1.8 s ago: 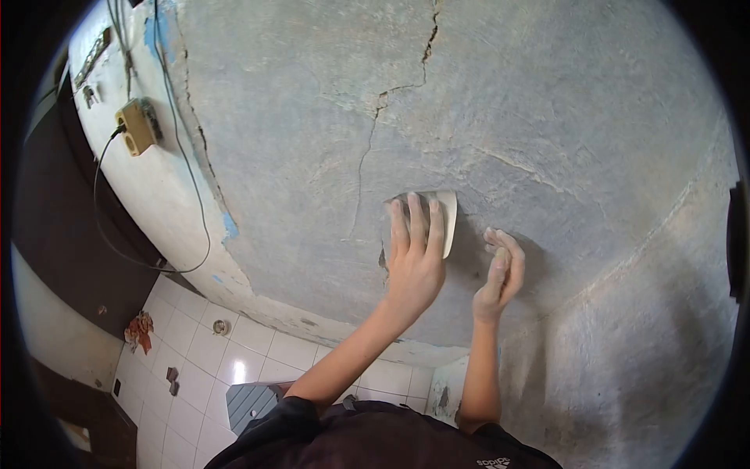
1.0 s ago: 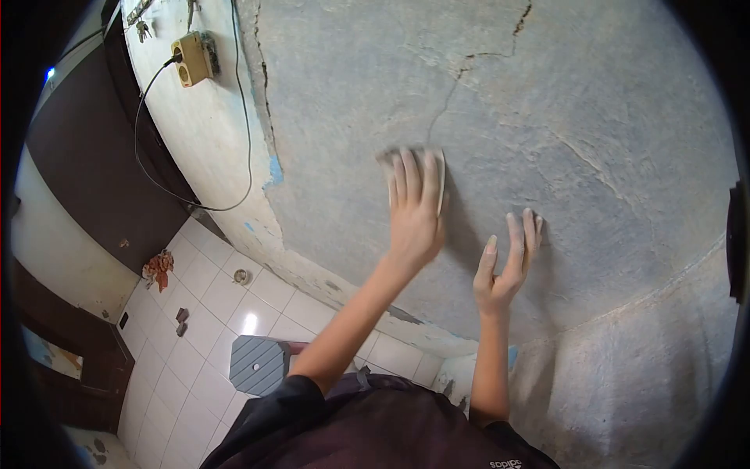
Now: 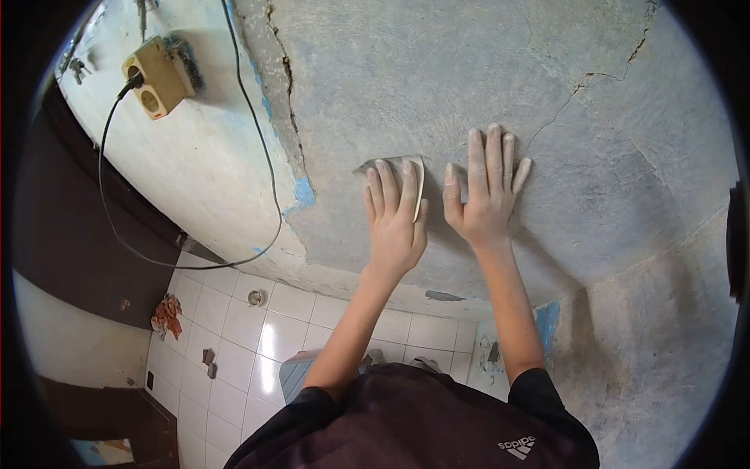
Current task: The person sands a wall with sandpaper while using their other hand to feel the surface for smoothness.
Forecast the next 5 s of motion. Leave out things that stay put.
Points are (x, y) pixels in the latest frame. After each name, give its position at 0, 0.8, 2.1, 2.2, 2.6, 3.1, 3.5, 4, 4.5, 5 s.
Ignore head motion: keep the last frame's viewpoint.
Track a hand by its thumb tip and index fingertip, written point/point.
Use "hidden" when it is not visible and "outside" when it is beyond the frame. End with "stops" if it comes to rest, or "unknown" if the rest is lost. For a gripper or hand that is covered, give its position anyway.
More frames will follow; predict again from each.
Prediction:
folded sheet of sandpaper: (395, 183) (373, 183) (358, 230) (358, 229) (329, 226) (308, 223) (308, 220) (308, 225) (313, 232) (300, 226)
left hand: (419, 204)/(404, 164) (397, 197)/(374, 160) (376, 241)/(359, 215) (383, 241)/(363, 216) (353, 229)/(327, 216) (321, 222)/(302, 210) (324, 221)/(305, 208) (316, 219)/(301, 211) (321, 229)/(308, 220) (316, 226)/(301, 218)
right hand: (451, 174)/(469, 134) (425, 253)/(443, 222) (398, 255)/(408, 222) (389, 251)/(395, 218) (365, 225)/(355, 204) (364, 222)/(356, 209) (376, 232)/(364, 221) (378, 238)/(369, 215) (382, 260)/(391, 229) (380, 257)/(388, 225)

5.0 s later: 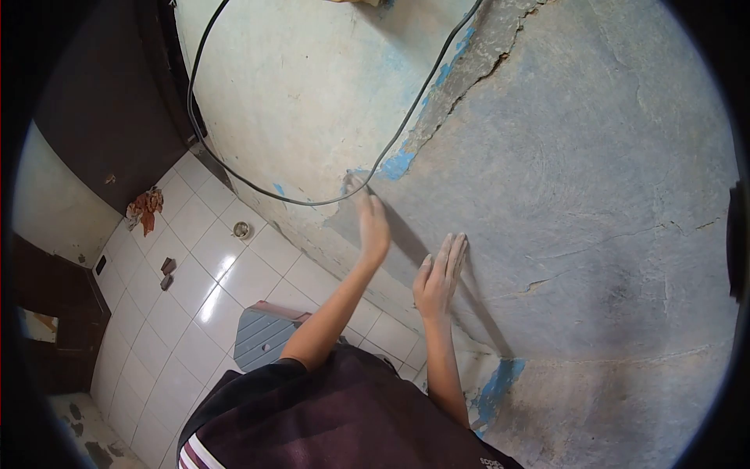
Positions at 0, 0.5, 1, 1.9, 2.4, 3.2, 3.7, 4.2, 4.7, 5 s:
folded sheet of sandpaper: (359, 191) (348, 192) (369, 204) (400, 222) (390, 218) (440, 269) (462, 296) (492, 320) (491, 307) (503, 315)
left hand: (378, 200)/(361, 184) (368, 196)/(353, 181) (387, 210)/(368, 191) (415, 225)/(391, 204) (405, 218)/(382, 204) (429, 295)/(436, 258) (451, 294)/(449, 284) (485, 320)/(493, 312) (486, 325)/(501, 324) (496, 330)/(514, 330)
right hand: (428, 259)/(451, 235) (428, 269)/(447, 238) (432, 269)/(454, 241) (439, 276)/(468, 258) (440, 292)/(475, 277) (443, 269)/(430, 265) (447, 322)/(481, 308) (478, 312)/(497, 316) (479, 296)/(500, 308) (510, 308)/(524, 323)

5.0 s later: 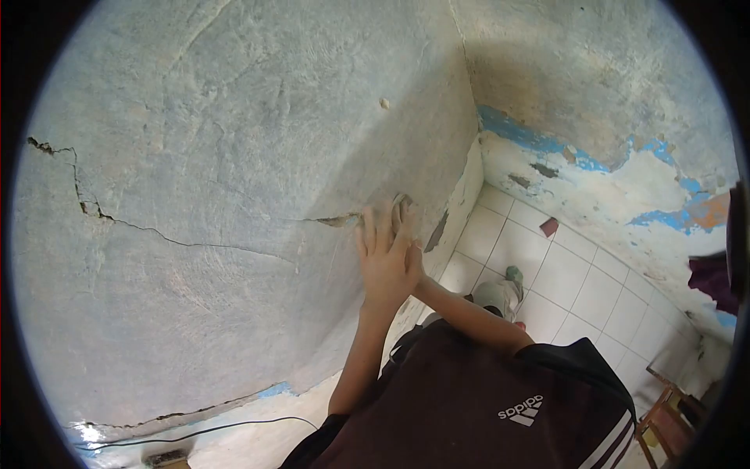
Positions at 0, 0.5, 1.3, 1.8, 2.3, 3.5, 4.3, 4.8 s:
folded sheet of sandpaper: (402, 212) (427, 144) (423, 163) (433, 131) (436, 48) (399, 31) (305, 48) (262, 191)
left hand: (416, 242)/(413, 213) (415, 209)/(390, 178) (418, 179)/(391, 147) (418, 168)/(389, 138) (407, 100)/(353, 82) unknown
right hand: (391, 203)/(410, 172) (418, 163)/(420, 136) (416, 183)/(418, 156) (429, 146)/(426, 125) (427, 63)/(418, 40) (398, 70)/(381, 30) (302, 127)/(278, 52) (290, 233)/(236, 210)

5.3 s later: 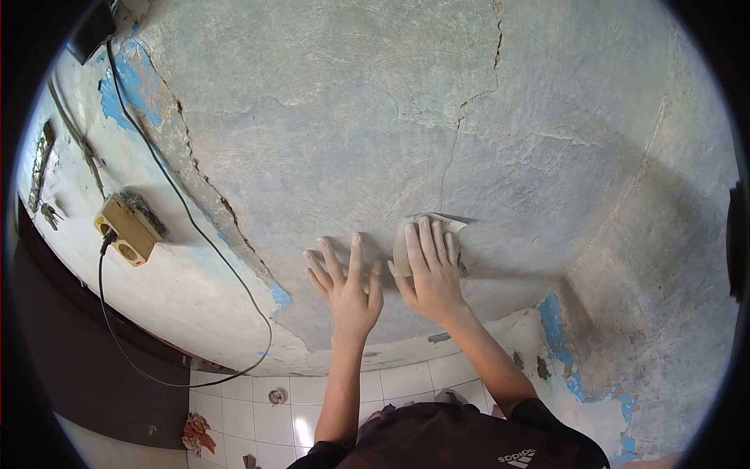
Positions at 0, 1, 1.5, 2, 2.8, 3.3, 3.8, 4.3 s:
folded sheet of sandpaper: (428, 240) (486, 193) (514, 170) (522, 186) (532, 191) (601, 170) stops
left hand: (376, 269)/(358, 237) (382, 270)/(353, 239) (380, 272)/(352, 240) (381, 271)/(352, 239) (404, 264)/(368, 235) (494, 244)/(460, 214) (535, 252)/(518, 223) (529, 242)/(519, 213)
right hand: (403, 268)/(409, 226) (450, 220)/(469, 175) (475, 198)/(504, 157) (490, 210)/(517, 171) (497, 213)/(524, 176) (587, 185)/(598, 159) (588, 198)/(604, 169) (587, 193)/(599, 162)

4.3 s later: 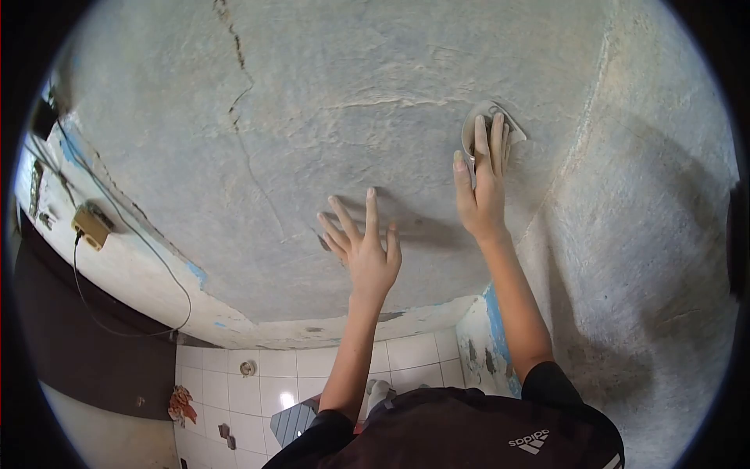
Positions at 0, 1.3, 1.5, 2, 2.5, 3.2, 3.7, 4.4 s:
folded sheet of sandpaper: (490, 134) (270, 216) (231, 176) (271, 201) (342, 180) (457, 221) (455, 232) (384, 269)
left hand: (392, 226)/(370, 194) (226, 246)/(213, 221) (226, 249)/(213, 224) (242, 263)/(232, 239) (277, 252)/(249, 229) (396, 228)/(362, 198) (396, 244)/(381, 213) (311, 250)/(294, 216)
right hand: (456, 165)/(479, 123) (255, 234)/(256, 202) (222, 210)/(214, 171) (256, 228)/(260, 188) (315, 207)/(333, 163) (435, 238)/(452, 210) (433, 241)/(452, 217) (366, 282)/(370, 259)

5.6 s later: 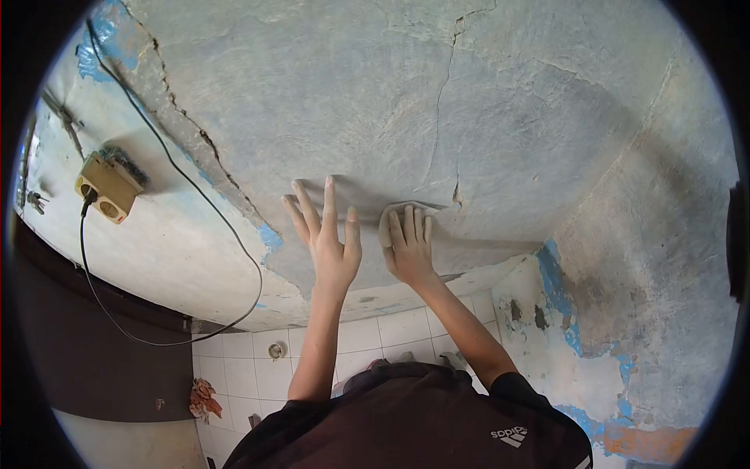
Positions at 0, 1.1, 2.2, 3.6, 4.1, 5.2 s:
folded sheet of sandpaper: (407, 224) (440, 173) (571, 110) (612, 107) (607, 119) (389, 171)
left hand: (350, 215)/(330, 183) (392, 190)/(366, 148) (478, 175)/(434, 127) (550, 185)/(537, 152) (545, 185)/(531, 153) (336, 200)/(310, 171)
right hand: (386, 243)/(391, 211) (413, 193)/(435, 154) (546, 114)/(564, 93) (595, 121)/(605, 94) (592, 130)/(600, 106) (370, 192)/(362, 152)

